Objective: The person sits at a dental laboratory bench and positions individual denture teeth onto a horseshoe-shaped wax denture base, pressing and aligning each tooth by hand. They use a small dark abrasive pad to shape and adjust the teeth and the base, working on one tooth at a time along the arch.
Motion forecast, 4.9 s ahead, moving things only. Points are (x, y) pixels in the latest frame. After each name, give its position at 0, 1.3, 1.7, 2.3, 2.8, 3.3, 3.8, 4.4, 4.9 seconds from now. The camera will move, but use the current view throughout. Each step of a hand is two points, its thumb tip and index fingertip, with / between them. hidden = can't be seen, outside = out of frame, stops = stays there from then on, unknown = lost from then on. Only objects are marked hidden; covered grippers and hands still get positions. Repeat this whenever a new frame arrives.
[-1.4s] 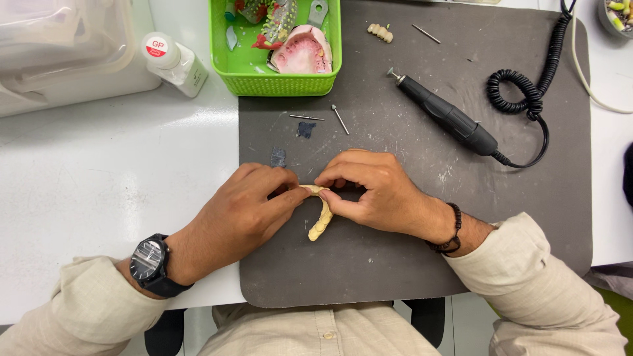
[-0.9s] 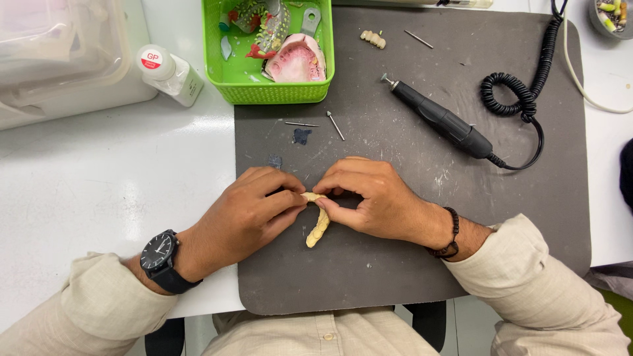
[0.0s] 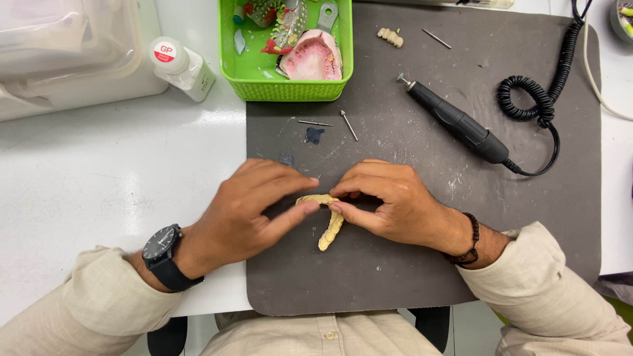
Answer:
small dark blue abrasive pad: (314, 135) (314, 135) (314, 135) (314, 135) (320, 140) (313, 146) (301, 173) stops
left hand: (311, 211)/(310, 185) (285, 152)/(286, 136) (284, 158)/(284, 142) (281, 157)/(281, 145) (285, 161)/(286, 149) (289, 162)/(289, 144) (303, 180)/(297, 135) (300, 177)/(299, 136) (294, 170)/(292, 132)
right hand: (333, 208)/(335, 195) (325, 142)/(327, 133) (326, 139)/(325, 124) (323, 147)/(326, 127) (324, 148)/(320, 130) (324, 148)/(324, 139) (316, 175)/(313, 164) (318, 175)/(317, 173) (318, 174)/(318, 170)

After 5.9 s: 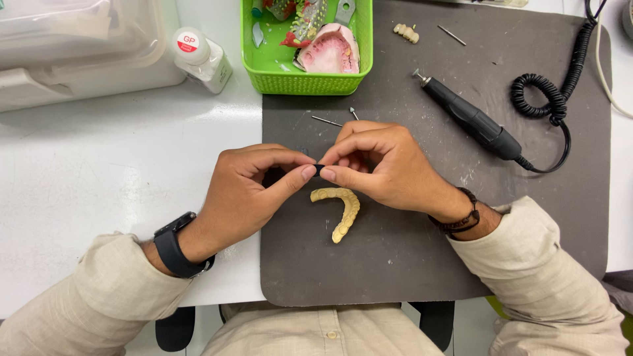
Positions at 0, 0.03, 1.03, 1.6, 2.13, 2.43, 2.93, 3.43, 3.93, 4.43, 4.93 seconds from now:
yellow horseshoe-shaped dental arch: (349, 201) (349, 201) (349, 201) (349, 201) (346, 210) (337, 216) (336, 218) (337, 218) (337, 220) (337, 222) (340, 227)
small dark blue abrasive pad: (318, 168) (318, 168) (316, 165) (319, 175) (328, 211) (325, 213) (327, 215) (325, 216) (322, 214) (324, 234) (325, 238)
left hand: (308, 173)/(310, 166) (309, 173)/(310, 166) (310, 173)/(310, 167) (310, 179)/(309, 178) (321, 214)/(314, 210) (324, 221)/(313, 217) (323, 217)/(317, 217) (322, 220)/(315, 219) (318, 218)/(314, 216) (317, 252)/(309, 242) (316, 256)/(308, 249)
right hand: (327, 175)/(325, 167) (327, 176)/(325, 168) (328, 172)/(328, 166) (327, 178)/(330, 169) (343, 212)/(342, 192) (334, 223)/(334, 206) (335, 215)/(336, 207) (333, 220)/(335, 208) (329, 220)/(334, 209) (331, 224)/(333, 213) (332, 228)/(336, 219)

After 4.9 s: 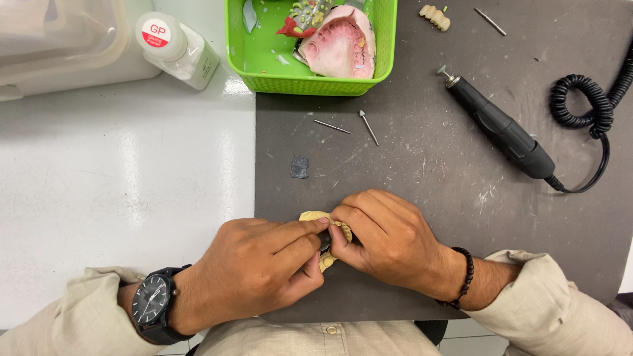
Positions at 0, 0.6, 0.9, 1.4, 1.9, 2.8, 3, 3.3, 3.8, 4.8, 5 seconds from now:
yellow horseshoe-shaped dental arch: (340, 227) (340, 226) (338, 227) (334, 227) (348, 222) (345, 222) (345, 222) (345, 222) (316, 246) (315, 200) (313, 198)
small dark blue abrasive pad: (324, 239) (325, 241) (325, 240) (323, 243) (309, 233) (336, 222) (335, 219) (328, 211) (326, 217) (347, 211) (351, 205)
left hand: (314, 257)/(306, 250) (319, 257)/(309, 248) (317, 255)/(309, 247) (315, 258)/(311, 247) (300, 236)/(296, 229) (326, 231)/(329, 219) (326, 233)/(329, 216) (319, 219)/(317, 213) (318, 224)/(322, 215) (327, 247)/(327, 215) (315, 234)/(315, 218)
right hand: (331, 226)/(336, 218) (335, 228)/(336, 216) (334, 227)/(335, 218) (333, 231)/(335, 222) (348, 226)/(346, 211) (345, 230)/(344, 197) (345, 222)/(346, 193) (343, 223)/(345, 194) (340, 243)/(353, 232) (359, 217)/(364, 194) (367, 206)/(375, 184)

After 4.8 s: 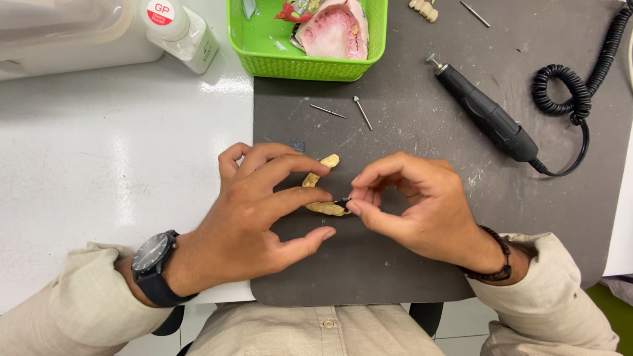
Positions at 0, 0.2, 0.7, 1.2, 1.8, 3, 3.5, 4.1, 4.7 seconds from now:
yellow horseshoe-shaped dental arch: (311, 190) (308, 190) (311, 188) (314, 193) (312, 194) (331, 178) (347, 187) (339, 189) (339, 191)
small dark blue abrasive pad: (342, 202) (346, 197) (338, 205) (347, 207) hidden (371, 167) hidden hidden hidden
left hand: (323, 237)/(322, 205) (311, 226)/(311, 209) (329, 215)/(326, 208) (320, 230)/(326, 208) (324, 219)/(320, 210) (305, 211)/(306, 204) (314, 205)/(339, 168) (311, 189)/(317, 169) (311, 195)/(321, 180)
right hand: (354, 208)/(358, 185) (362, 198)/(369, 176) (351, 209)/(366, 188) (357, 214)/(365, 195) (369, 243)/(341, 212) (382, 173)/(386, 146) (357, 189)/(352, 159) (344, 186)/(341, 171) (340, 188)/(341, 176)

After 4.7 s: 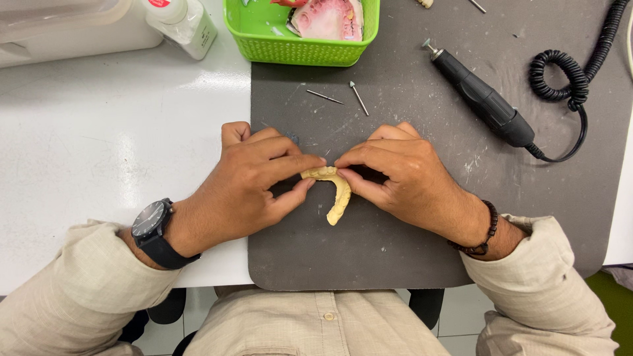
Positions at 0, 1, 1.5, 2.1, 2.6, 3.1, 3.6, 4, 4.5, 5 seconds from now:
yellow horseshoe-shaped dental arch: (338, 182) (343, 201) (342, 201) (342, 201) (342, 203) (338, 211) (333, 191) (338, 197) (343, 166) (340, 152)
small dark blue abrasive pad: hidden (374, 155) (326, 189) (335, 192) (350, 188) (342, 198) (340, 201) (358, 200) (347, 173) (337, 156)
small ivory denture tooth: (325, 171) hidden hidden hidden (327, 195) (324, 195) (321, 195) (325, 187) (331, 177) (327, 162)
left hand: (311, 186)/(321, 172) (321, 229)/(323, 191) (325, 204)/(321, 143) (323, 203)/(331, 147) (318, 210)/(338, 159) (326, 217)/(349, 171) (328, 212)/(331, 158) (332, 248)/(323, 197) (331, 223)/(330, 163) (333, 176)/(332, 123)
right hand: (340, 179)/(341, 167) (381, 163)/(379, 150) (337, 194)/(342, 182) (347, 193)/(349, 172) (356, 195)/(354, 178) (358, 209)/(353, 195) (347, 213)/(346, 201) (367, 207)/(369, 191) (358, 177)/(366, 167) (346, 157)/(355, 149)

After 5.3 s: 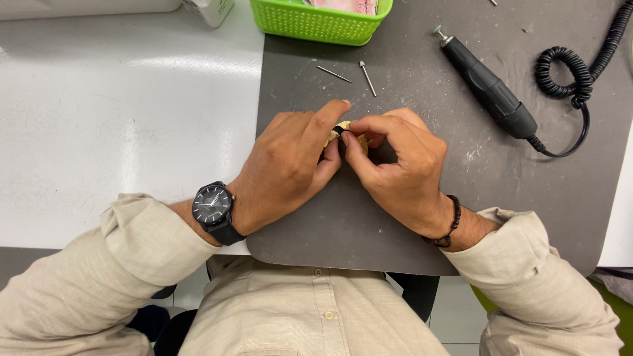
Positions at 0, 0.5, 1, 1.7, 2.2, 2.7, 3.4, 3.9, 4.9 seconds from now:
yellow horseshoe-shaped dental arch: (343, 129) (345, 137) (346, 138) (340, 138) (339, 139) (345, 152) (352, 168) (351, 167) (344, 165)
small dark blue abrasive pad: (338, 130) hidden hidden hidden hidden (352, 155) (344, 177) (342, 178) (332, 172)
small ivory denture tooth: (330, 144) (330, 137) (329, 141) (325, 143) (323, 145) (311, 143) (329, 182) (334, 185) (328, 178)
left hand: (337, 144)/(345, 102) (330, 148)/(339, 112) (332, 149)/(338, 128) (328, 151)/(329, 127) (327, 155)/(328, 124) (319, 148)/(302, 104) (335, 194)/(318, 161) (339, 201)/(327, 172) (330, 198)/(322, 164)
right hand: (346, 133)/(356, 125) (355, 157)/(343, 138) (349, 165)/(338, 140) (348, 167)/(335, 142) (349, 168)/(334, 143) (358, 162)/(352, 140) (352, 186)/(360, 172) (350, 184)/(356, 169) (358, 174)/(356, 149)

